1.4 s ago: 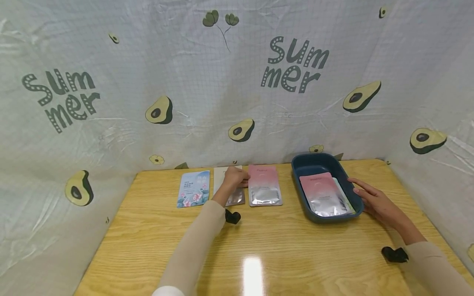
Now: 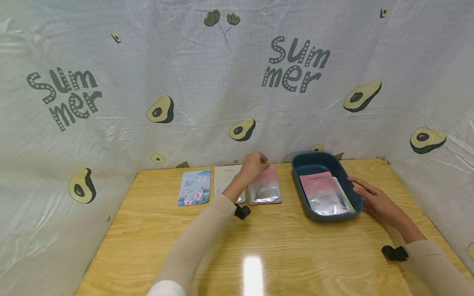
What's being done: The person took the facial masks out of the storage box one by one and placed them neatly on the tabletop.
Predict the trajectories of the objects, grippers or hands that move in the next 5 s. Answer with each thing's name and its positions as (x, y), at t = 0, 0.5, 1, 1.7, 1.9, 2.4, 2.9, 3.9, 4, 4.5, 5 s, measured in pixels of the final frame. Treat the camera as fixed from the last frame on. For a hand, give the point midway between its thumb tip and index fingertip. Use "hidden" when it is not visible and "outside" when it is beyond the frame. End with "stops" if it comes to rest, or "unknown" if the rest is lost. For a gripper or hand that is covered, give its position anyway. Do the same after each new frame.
pink and silver mask packet: (322, 193) (322, 193) (322, 193) (323, 194) (323, 193) (326, 195) (326, 197) (327, 189) (328, 189) (329, 189) (327, 181)
left hand: (265, 163) (309, 164) (324, 171) (325, 170) (322, 171) (313, 173) (318, 175) (316, 167) (315, 168) (311, 174) (312, 169)

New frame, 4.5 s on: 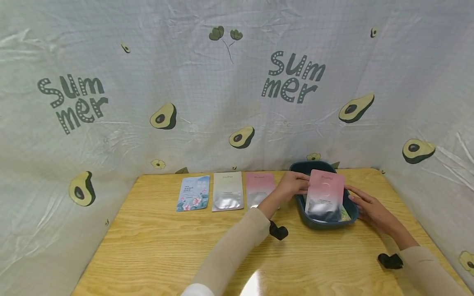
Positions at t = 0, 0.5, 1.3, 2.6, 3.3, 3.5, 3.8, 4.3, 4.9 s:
pink and silver mask packet: (325, 196) (324, 188) (315, 179) (280, 172) (257, 180) (251, 181) (247, 185) (229, 188) (205, 192)
left hand: (308, 181) (309, 176) (300, 167) (263, 163) (240, 170) (235, 172) (229, 175) (211, 178) (188, 182)

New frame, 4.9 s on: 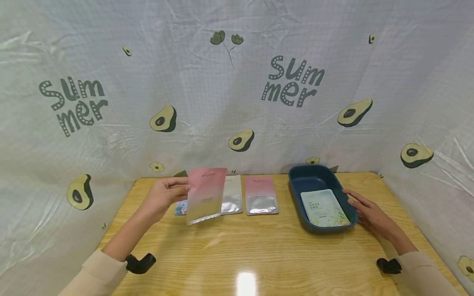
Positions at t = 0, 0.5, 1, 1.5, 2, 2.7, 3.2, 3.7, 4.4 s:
pink and silver mask packet: (205, 195) (187, 214) (181, 227) (180, 235) (183, 238) (182, 237) (183, 241) stops
left hand: (188, 185) (169, 201) (163, 213) (159, 221) (165, 223) (167, 222) (166, 223) (165, 226) (176, 211)

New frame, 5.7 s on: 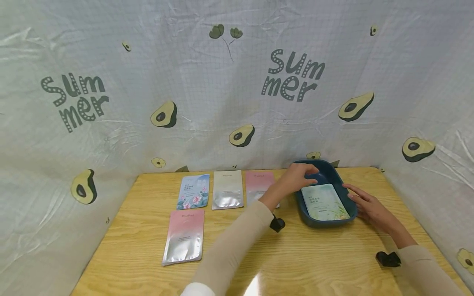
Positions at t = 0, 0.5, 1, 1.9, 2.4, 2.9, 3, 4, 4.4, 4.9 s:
green mask packet: (324, 202) (324, 202) (325, 202) (327, 200) (329, 198) (330, 198) (330, 198) (322, 187) (321, 182) (302, 181)
left hand: (314, 177) (321, 184) (313, 188) (314, 183) (318, 187) (319, 186) (319, 187) (312, 181) (308, 174) (289, 174)

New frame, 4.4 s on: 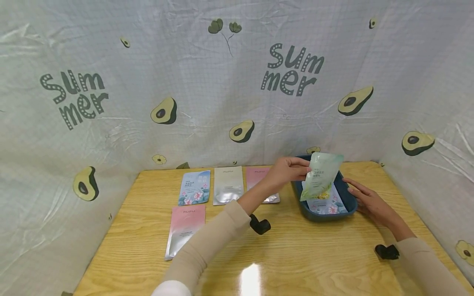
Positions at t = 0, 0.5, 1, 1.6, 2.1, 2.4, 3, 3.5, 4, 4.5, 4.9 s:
green mask packet: (321, 176) (302, 176) (291, 179) (270, 181) (255, 191) (247, 201) (229, 225) stops
left hand: (308, 168) (290, 169) (277, 172) (256, 174) (242, 183) (234, 191) (211, 212) (210, 215) (209, 214) (207, 214) (207, 210)

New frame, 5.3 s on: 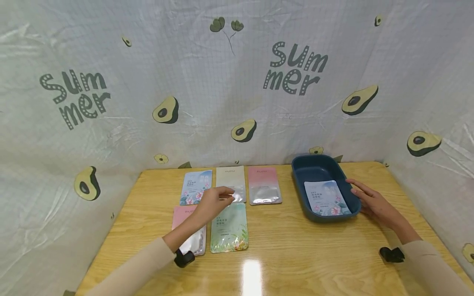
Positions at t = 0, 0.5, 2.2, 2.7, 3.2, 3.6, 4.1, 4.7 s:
lavender blue floral mask packet: (327, 198) (327, 198) (327, 198) (327, 197) (327, 197) (330, 195) (331, 193) (327, 188)
left hand: (233, 196) (279, 185) (316, 179) unknown

